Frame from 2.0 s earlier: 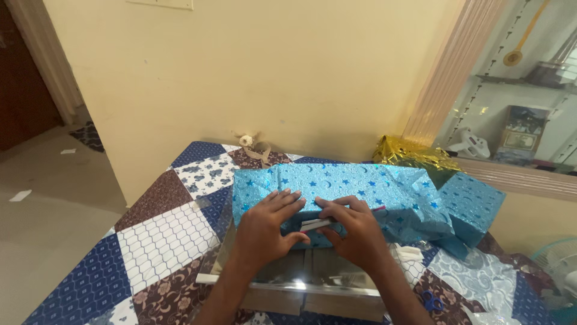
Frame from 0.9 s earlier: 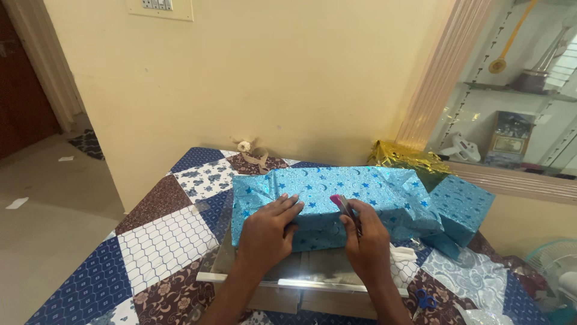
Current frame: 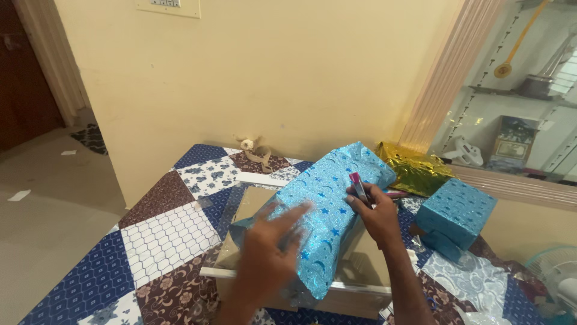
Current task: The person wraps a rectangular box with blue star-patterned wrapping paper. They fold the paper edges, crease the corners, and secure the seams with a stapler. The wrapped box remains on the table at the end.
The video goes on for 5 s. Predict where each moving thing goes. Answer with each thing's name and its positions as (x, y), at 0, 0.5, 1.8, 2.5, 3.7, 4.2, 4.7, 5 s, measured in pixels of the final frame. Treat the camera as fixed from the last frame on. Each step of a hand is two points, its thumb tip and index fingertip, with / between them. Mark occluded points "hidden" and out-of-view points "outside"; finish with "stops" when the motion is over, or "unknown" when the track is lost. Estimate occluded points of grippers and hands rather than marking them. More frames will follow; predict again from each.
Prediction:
long box wrapped in blue star paper: (323, 209) (320, 219) (345, 232) (340, 228) stops
small pink and silver stapler: (360, 189) (361, 187) (390, 197) (399, 259) outside outside (328, 324) outside
left hand: (302, 231)/(310, 203) (253, 236)/(253, 224) (307, 317)/(303, 315) (302, 266)/(305, 256) (311, 314)/(286, 293) outside/(303, 316) outside outside
right hand: (349, 198)/(351, 191) (351, 198)/(351, 188) (384, 199)/(376, 204) (392, 274)/(388, 265) outside/(349, 324) outside/(327, 321) outside/(321, 316) outside/(326, 311)

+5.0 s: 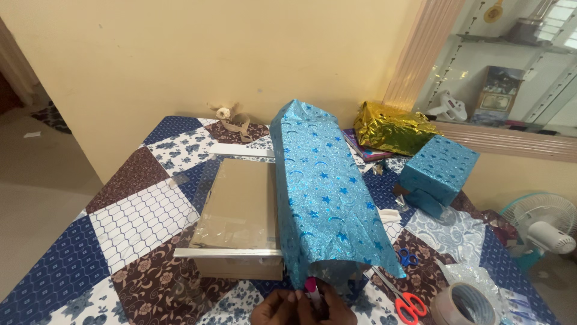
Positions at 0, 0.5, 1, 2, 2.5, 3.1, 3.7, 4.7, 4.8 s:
small pink and silver stapler: (313, 292) (321, 294) (331, 294) (439, 261) (352, 295) (380, 291) (412, 288) (347, 307) (349, 306)
left hand: (294, 296)/(297, 299) (289, 295)/(295, 300) (299, 268)/(299, 254) (324, 246)/(325, 233) (283, 259)/(290, 249) (305, 252)/(296, 231) (300, 252)/(289, 250) (291, 260)/(298, 247) (299, 258)/(300, 248)
right hand: (300, 292)/(313, 276) (305, 298)/(317, 285) (316, 297)/(328, 281) (415, 264)/(420, 243) (336, 290)/(343, 281) (332, 246)/(347, 247) (379, 273)/(392, 271) (323, 291)/(335, 293) (325, 293)/(337, 296)

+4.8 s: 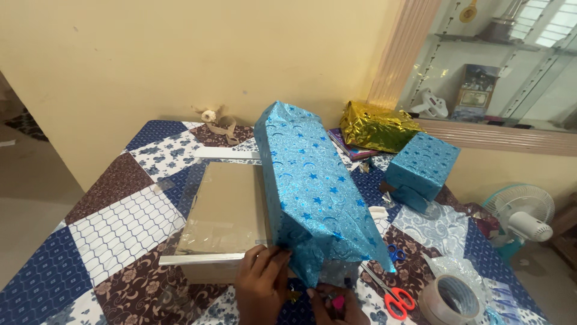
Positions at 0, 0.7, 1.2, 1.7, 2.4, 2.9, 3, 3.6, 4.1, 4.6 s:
small pink and silver stapler: (337, 304) (405, 262) (401, 264) (397, 266) (364, 267) (421, 258) (435, 256) (386, 224) (369, 235) (374, 224)
left hand: (285, 259)/(286, 250) (308, 262)/(313, 247) (292, 279)/(303, 255) (314, 286)/(324, 260) (337, 297)/(338, 279) (310, 251)/(307, 240) (305, 244)/(303, 238) (311, 230)/(314, 257) (303, 228)/(302, 254) (320, 222)/(336, 247)
right hand: (313, 292)/(326, 296) (383, 260)/(382, 255) (355, 260)/(353, 257) (371, 265)/(379, 262) (351, 261)/(358, 261) (401, 249)/(394, 241) (414, 246)/(404, 236) (372, 216)/(366, 233) (366, 216)/(358, 237) (352, 219)/(351, 228)

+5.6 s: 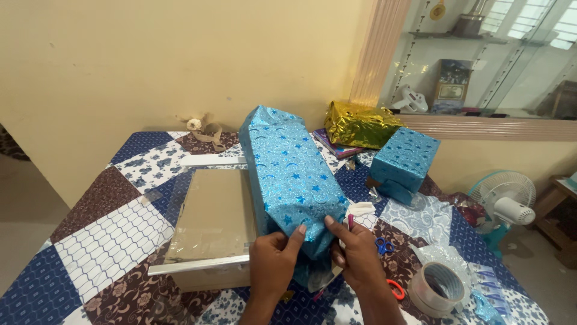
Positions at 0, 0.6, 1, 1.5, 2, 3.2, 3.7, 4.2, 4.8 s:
small pink and silver stapler: (348, 225) (344, 233) (344, 236) (345, 239) (345, 239) (339, 243) (343, 233) (335, 235) (326, 232)
left hand: (303, 226)/(292, 260) (306, 243)/(304, 256) (300, 241)/(296, 244) (301, 250)/(292, 244) (302, 244)/(302, 249) (314, 233)/(275, 193) (309, 234)/(273, 197) stops
right hand: (330, 220)/(329, 227) (323, 230)/(325, 238) (322, 234)/(324, 241) (322, 236)/(324, 242) (321, 237)/(323, 241) (318, 236)/(319, 244) (350, 228)/(337, 223) (334, 241)/(336, 222) (319, 236)/(336, 218)

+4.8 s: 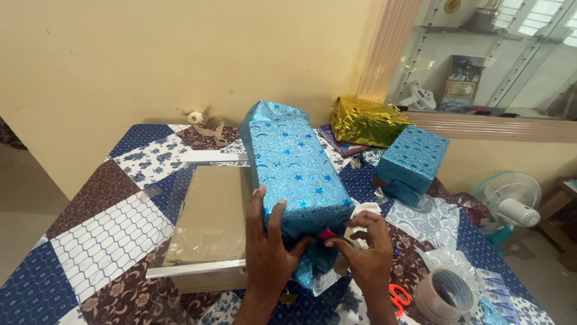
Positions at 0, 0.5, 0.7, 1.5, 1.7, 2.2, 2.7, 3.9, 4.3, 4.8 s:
small pink and silver stapler: (334, 237) (333, 234) (333, 233) (358, 233) (337, 237) (305, 238) (308, 241) (309, 239) (327, 250) (374, 264)
left hand: (316, 239)/(283, 203) (314, 239)/(286, 203) (314, 239)/(285, 203) (312, 243)/(268, 200) (311, 240)/(270, 201) (302, 236)/(268, 201) (302, 236)/(268, 202) (304, 237)/(265, 196) (296, 236)/(264, 200) (287, 282)/(312, 246)
right hand: (327, 241)/(345, 222) (327, 239)/(332, 213) (329, 237)/(331, 218) (356, 243)/(362, 225) (347, 242)/(343, 222) (310, 245)/(315, 229) (305, 243)/(353, 213) (306, 238)/(334, 209) (331, 255)/(344, 228) (359, 266)/(353, 271)

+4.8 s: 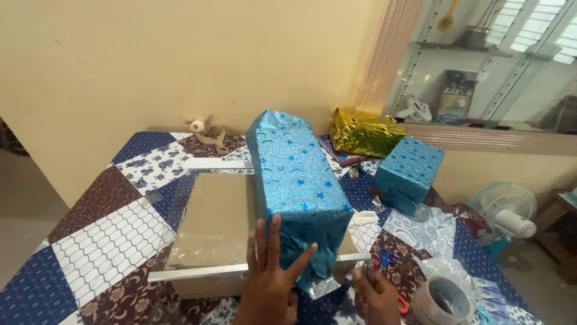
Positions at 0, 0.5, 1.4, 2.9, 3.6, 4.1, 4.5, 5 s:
long box wrapped in blue star paper: (298, 190) (300, 188) (301, 183) (298, 180) stops
small pink and silver stapler: (372, 270) (351, 275) (350, 245) (304, 244) (309, 241) (306, 243) (309, 240) (314, 242)
left hand: (287, 284)/(312, 248) (306, 263)/(314, 251) (314, 241)/(302, 204) (302, 230)/(300, 205) (294, 234)/(300, 206) (294, 232)/(300, 206) (294, 236)/(301, 204) (303, 240)/(300, 207)
right hand: (358, 272)/(352, 277) (344, 260)/(329, 276) (334, 246)/(347, 238) (306, 248)/(312, 235) (309, 245)/(319, 235) (311, 246)/(313, 234) (309, 245)/(319, 234) (309, 240)/(332, 216)

